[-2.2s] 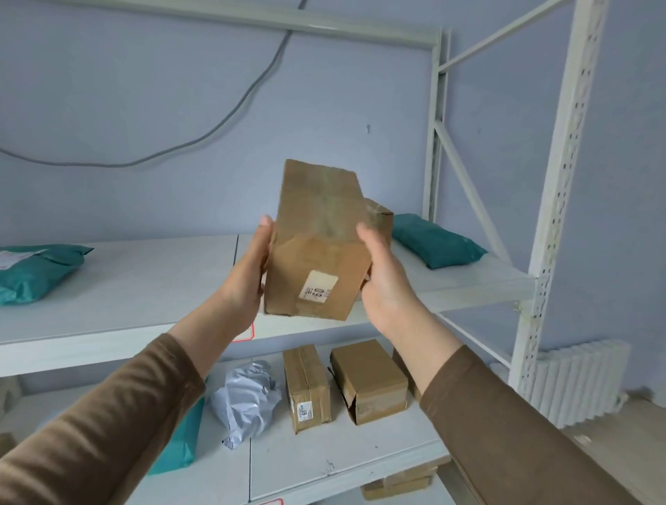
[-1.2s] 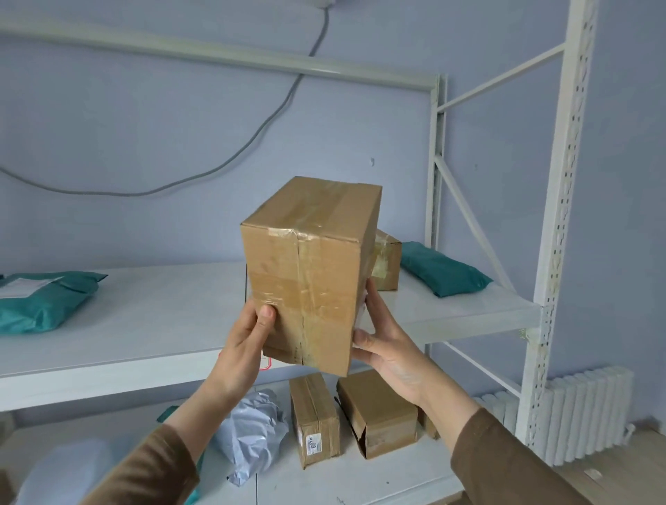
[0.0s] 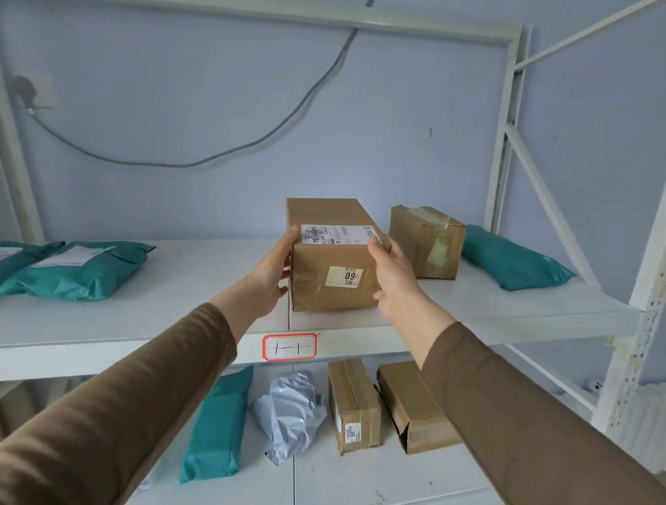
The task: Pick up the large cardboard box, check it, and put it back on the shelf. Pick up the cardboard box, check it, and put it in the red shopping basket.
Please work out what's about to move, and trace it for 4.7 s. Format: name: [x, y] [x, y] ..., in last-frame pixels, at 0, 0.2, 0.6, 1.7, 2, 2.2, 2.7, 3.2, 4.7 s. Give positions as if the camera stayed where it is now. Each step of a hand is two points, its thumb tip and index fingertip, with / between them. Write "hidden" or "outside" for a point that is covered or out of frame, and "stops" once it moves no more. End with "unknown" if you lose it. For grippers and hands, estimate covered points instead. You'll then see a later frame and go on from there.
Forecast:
large cardboard box with 09 sticker: [333, 255] [330, 255] [326, 250] [304, 247] stops
taped cardboard box with handwritten label: [428, 242] [428, 242] [428, 242] [428, 242] [431, 244] [441, 244] [499, 237] [532, 238] [573, 278]
left hand: [300, 224]/[310, 245] [299, 227]/[310, 242] [295, 222]/[304, 238] [425, 206]/[407, 219] [436, 207]/[427, 226] [444, 222]/[444, 231] [494, 257]/[489, 256] [566, 272]/[533, 260] [565, 272]/[564, 274]
right hand: [369, 237]/[377, 234] [360, 231]/[363, 232] [357, 225]/[360, 229] [477, 212]/[472, 222] [461, 205]/[444, 227] [465, 222]/[451, 233] [556, 260]/[544, 239] [610, 311]/[615, 259] [663, 279]/[623, 278]

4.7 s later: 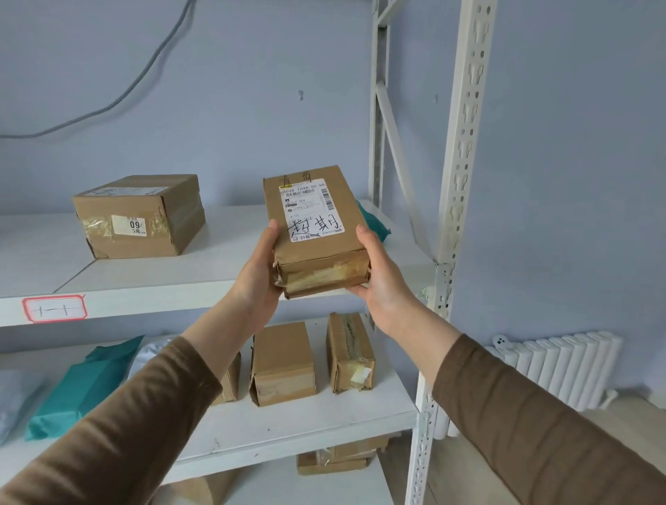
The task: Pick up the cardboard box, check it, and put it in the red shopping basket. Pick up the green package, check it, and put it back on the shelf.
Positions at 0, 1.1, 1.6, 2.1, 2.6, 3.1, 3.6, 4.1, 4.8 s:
taped cardboard box with handwritten label: [316, 231] [590, 392] [663, 486] outside outside outside outside outside outside
left hand: [277, 224]/[305, 228] [558, 405]/[549, 380] [643, 499]/[643, 482] outside outside outside outside outside [526, 430]/[516, 415]
right hand: [356, 227]/[345, 229] [645, 434]/[637, 425] outside outside outside outside outside outside [562, 417]/[540, 400]

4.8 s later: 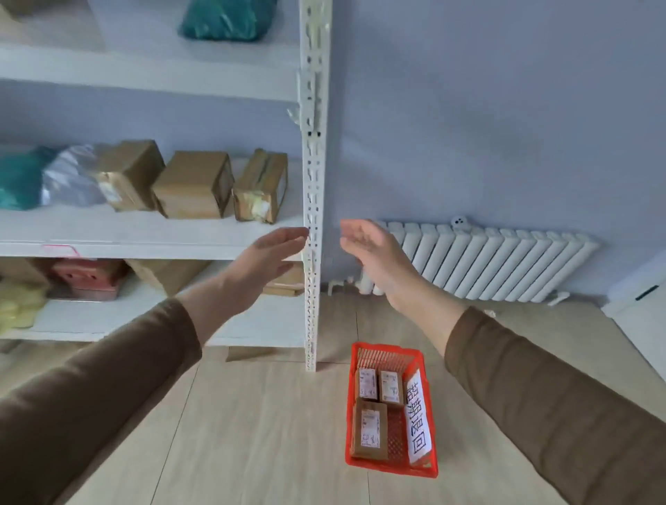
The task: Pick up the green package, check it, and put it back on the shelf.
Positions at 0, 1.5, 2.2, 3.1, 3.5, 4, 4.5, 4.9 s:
green plastic mailer package: [229, 19] [223, 1] outside [177, 47] [170, 75] [190, 24] outside outside
left hand: [302, 243]/[311, 235] outside outside [139, 33]/outside [120, 5]/outside [138, 5]/outside outside outside
right hand: [342, 240]/[338, 226] outside outside outside [125, 15]/outside outside outside outside

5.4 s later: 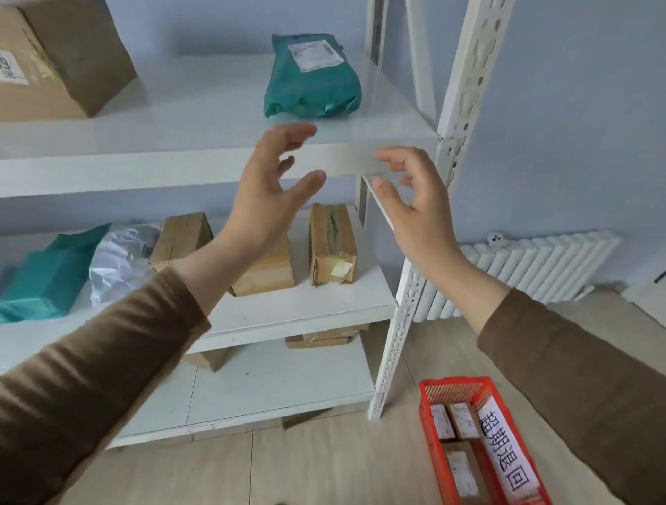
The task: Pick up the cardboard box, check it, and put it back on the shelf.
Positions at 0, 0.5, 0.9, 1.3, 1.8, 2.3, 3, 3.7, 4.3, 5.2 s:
narrow cardboard box with dark tape seam: [332, 244] [332, 244] [330, 238] [330, 239] [354, 277] [374, 316] [338, 318] [341, 286] [340, 241] [333, 239]
left hand: [320, 174]/[313, 137] [316, 245]/[314, 229] [330, 238]/[315, 239] [332, 249]/[321, 243] [356, 313]/[335, 286] [331, 341]/[345, 325] [301, 319]/[348, 318] [337, 301]/[324, 290] [339, 256]/[337, 248] [247, 239]/[230, 224]
right hand: [380, 179]/[380, 160] [351, 238]/[355, 227] [341, 231]/[356, 237] [347, 248]/[344, 245] [384, 307]/[379, 297] [391, 328]/[420, 287] [338, 375]/[383, 308] [354, 319]/[371, 304] [351, 250]/[351, 252] [281, 234]/[294, 220]

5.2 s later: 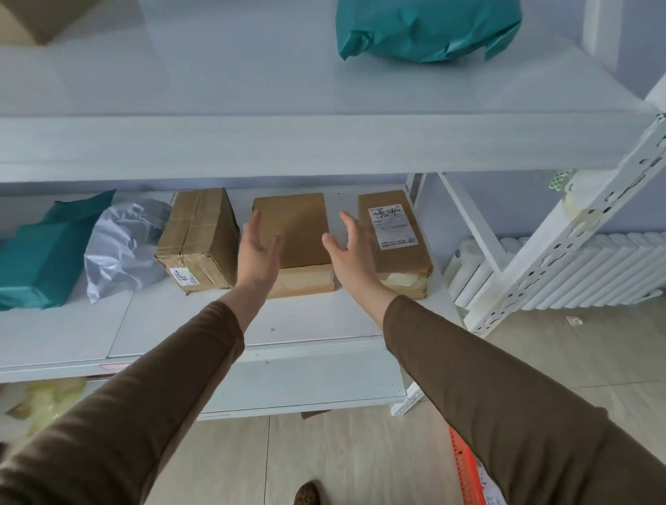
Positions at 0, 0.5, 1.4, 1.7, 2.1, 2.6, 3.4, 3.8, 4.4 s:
plain cardboard box with loose flap: [295, 244] [291, 243] [309, 341] [307, 342] [365, 342] [305, 338] [314, 302] [308, 261] [303, 238]
left hand: [280, 235]/[258, 211] [273, 248]/[272, 252] [237, 398]/[275, 374] [240, 386]/[264, 363] [321, 443]/[303, 370] [286, 424]/[274, 384] [261, 319]/[258, 308] [288, 266]/[296, 252] [286, 240]/[288, 229]
right hand: [327, 232]/[342, 212] [313, 245]/[321, 251] [324, 458]/[337, 377] [373, 463]/[375, 400] [406, 384]/[387, 349] [355, 406]/[388, 340] [340, 341]/[335, 322] [323, 262]/[321, 262] [320, 241]/[319, 239]

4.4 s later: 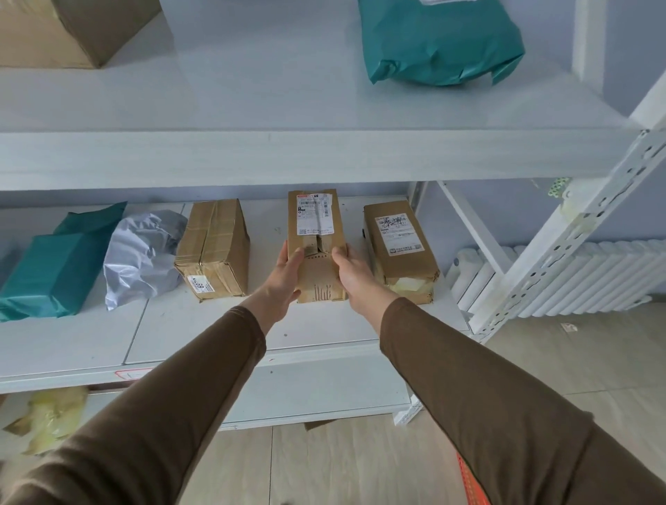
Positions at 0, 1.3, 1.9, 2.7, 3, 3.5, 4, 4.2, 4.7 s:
small cardboard box with white end sticker: [212, 249] [218, 252] [211, 309] [200, 349] [204, 342] [229, 351] [213, 301] [219, 275] [230, 263]
left hand: [302, 247]/[303, 236] [197, 250]/[207, 251] [137, 348]/[170, 309] [123, 367]/[173, 373] [124, 411]/[134, 332] [177, 431]/[136, 334] [160, 312]/[175, 313] [175, 287]/[189, 286] [202, 275]/[211, 268]
right hand: [334, 247]/[332, 246] [218, 245]/[233, 243] [271, 336]/[248, 333] [222, 345]/[248, 314] [214, 370]/[224, 339] [217, 369]/[232, 350] [213, 313]/[240, 307] [220, 274]/[249, 288] [244, 269]/[242, 282]

